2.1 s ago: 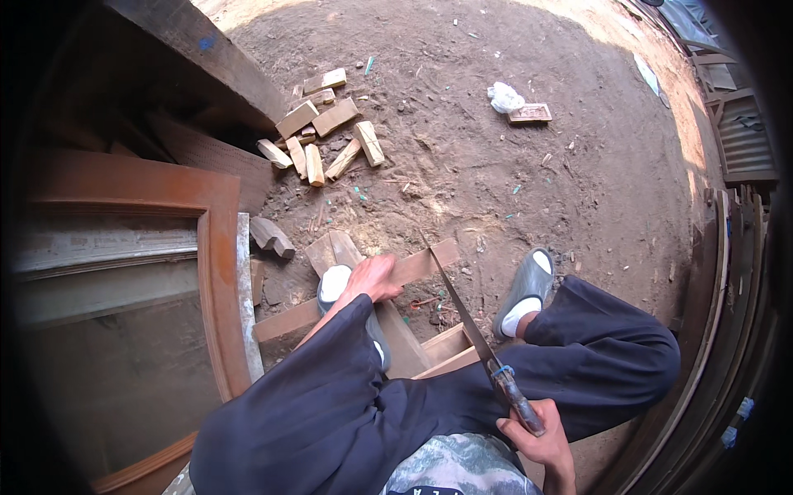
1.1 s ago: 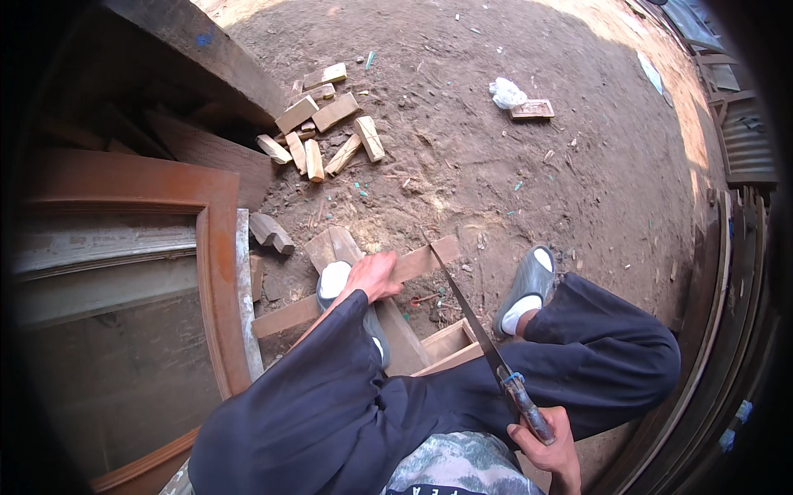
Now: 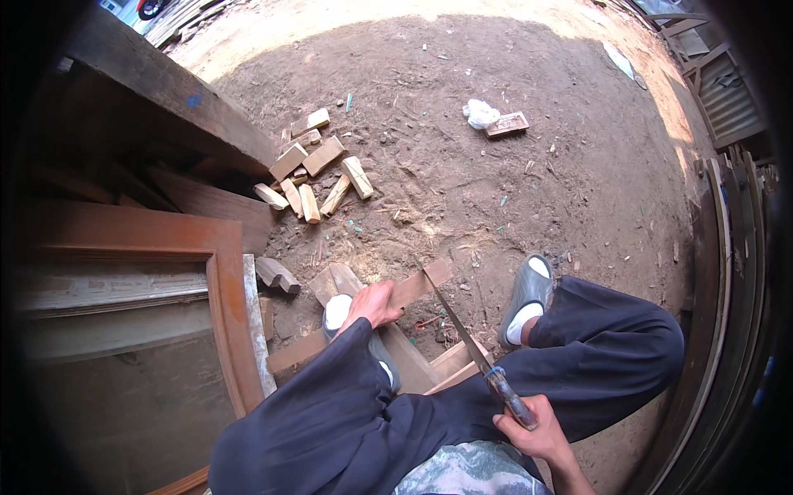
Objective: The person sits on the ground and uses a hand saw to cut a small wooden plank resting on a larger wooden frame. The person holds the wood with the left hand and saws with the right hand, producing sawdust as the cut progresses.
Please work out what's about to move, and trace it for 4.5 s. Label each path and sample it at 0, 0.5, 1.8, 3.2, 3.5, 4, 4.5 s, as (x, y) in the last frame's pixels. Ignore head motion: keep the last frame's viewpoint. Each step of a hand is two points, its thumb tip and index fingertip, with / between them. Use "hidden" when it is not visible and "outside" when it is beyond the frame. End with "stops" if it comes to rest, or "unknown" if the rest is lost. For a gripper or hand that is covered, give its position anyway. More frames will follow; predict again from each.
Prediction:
hand saw: (478, 356) (489, 365) (486, 354) (476, 364) (466, 342) (477, 357) (475, 354)
right hand: (497, 420)/(516, 429) (516, 439)/(537, 451) (519, 427)/(538, 436) (494, 440)/(517, 449) (485, 413)/(509, 425) (503, 433)/(521, 442) (498, 425)/(522, 436)

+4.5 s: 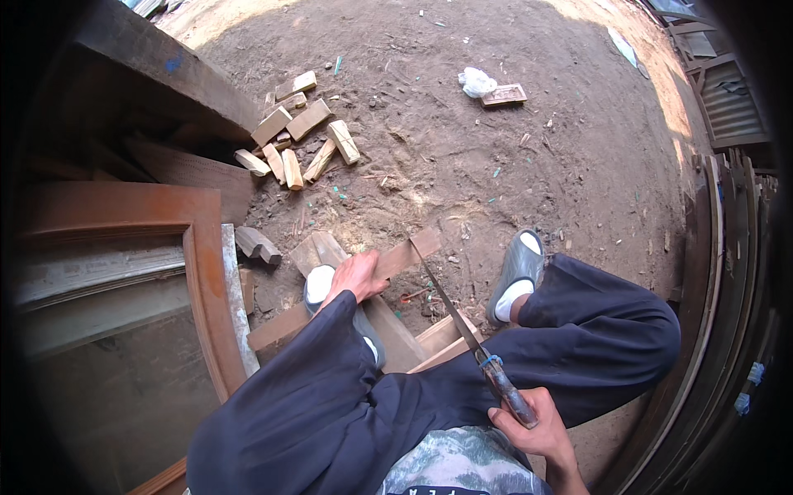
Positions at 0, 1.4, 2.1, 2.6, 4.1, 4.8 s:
hand saw: (466, 333) (473, 332) (462, 337) (475, 348) (465, 323) (447, 300)
right hand: (490, 410)/(514, 421) (502, 410)/(524, 423) (477, 410)/(499, 421) (498, 426)/(521, 436) (494, 397)/(514, 409) (464, 365)/(486, 377)

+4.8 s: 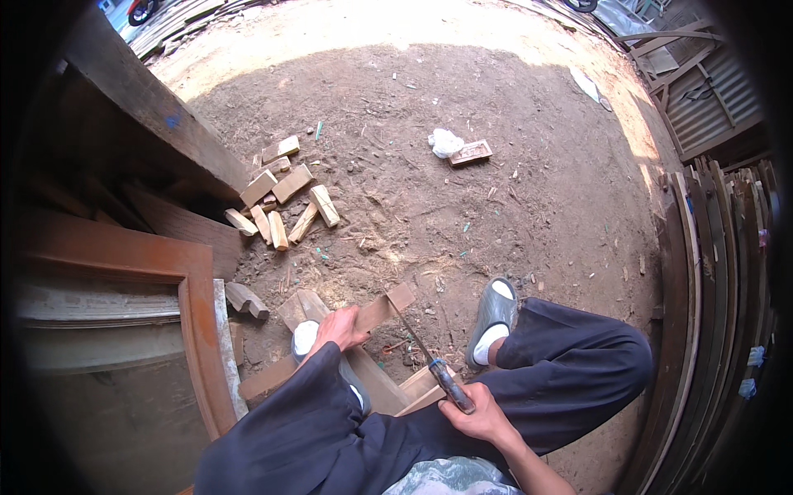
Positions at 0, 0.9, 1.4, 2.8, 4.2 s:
right hand: (442, 404)/(464, 413) (447, 409)/(471, 416) (442, 407)/(464, 415) (452, 422)/(470, 432) (462, 421)/(481, 431)

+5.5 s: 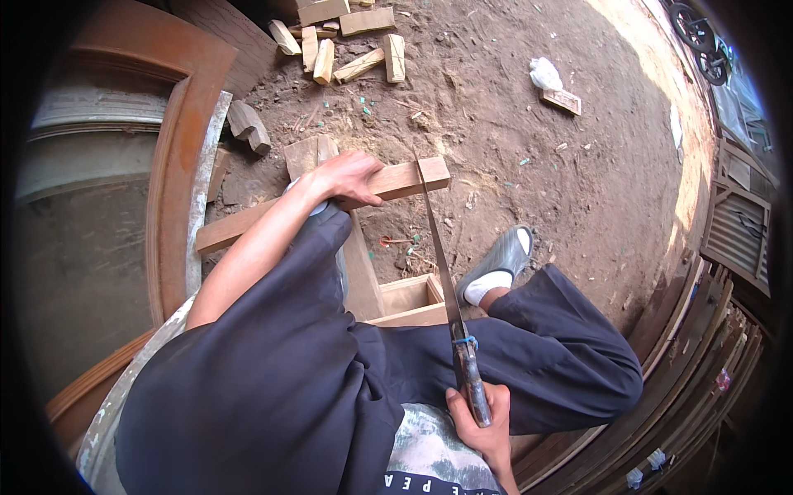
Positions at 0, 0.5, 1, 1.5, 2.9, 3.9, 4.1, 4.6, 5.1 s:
hand saw: (451, 301) (448, 275) (446, 282) (445, 292) (454, 286) (453, 290) (441, 259) (445, 264) (448, 275)
right hand: (450, 393)/(464, 411) (450, 365)/(465, 385) (446, 373)/(460, 391) (447, 387)/(465, 407) (455, 391)/(472, 410) (453, 388)/(467, 404) (441, 346)/(457, 365) (447, 355)/(466, 374) (452, 368)/(467, 386)

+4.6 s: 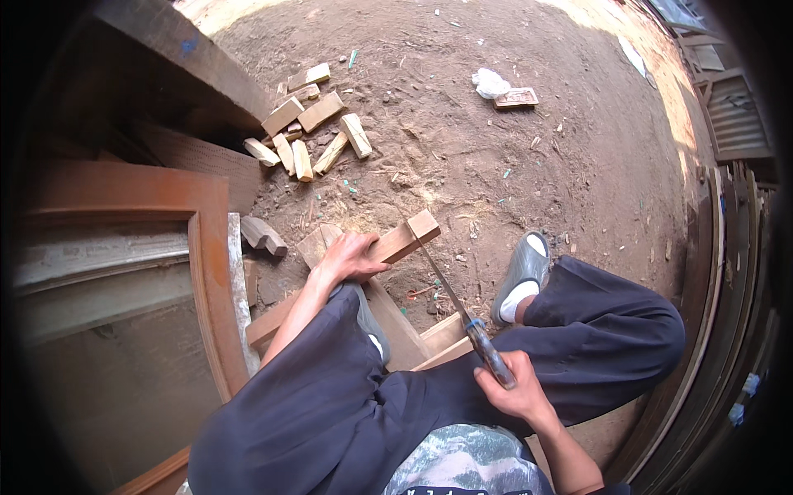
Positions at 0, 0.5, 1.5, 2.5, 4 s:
hand saw: (454, 298) (461, 307) (454, 297) (465, 332) (466, 315)
right hand: (481, 376)/(503, 388) (489, 387)/(507, 398) (479, 371)/(498, 385) (482, 403)/(498, 414) (494, 400)/(514, 412)

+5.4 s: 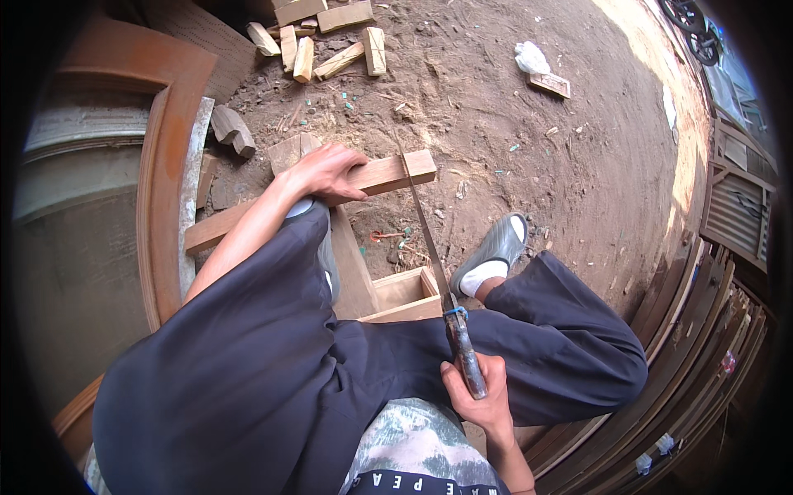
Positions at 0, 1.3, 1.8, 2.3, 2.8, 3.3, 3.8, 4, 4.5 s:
hand saw: (436, 265) (439, 287) (440, 283) (440, 285) (442, 292) (435, 282) (435, 272) (437, 290) (443, 301)
right hand: (446, 370)/(463, 387) (447, 385)/(465, 403) (447, 383)/(464, 402) (445, 381)/(462, 399) (445, 385)/(464, 404) (438, 382)/(456, 400) (439, 377)/(456, 395) (442, 388)/(456, 406) (441, 384)/(465, 404)

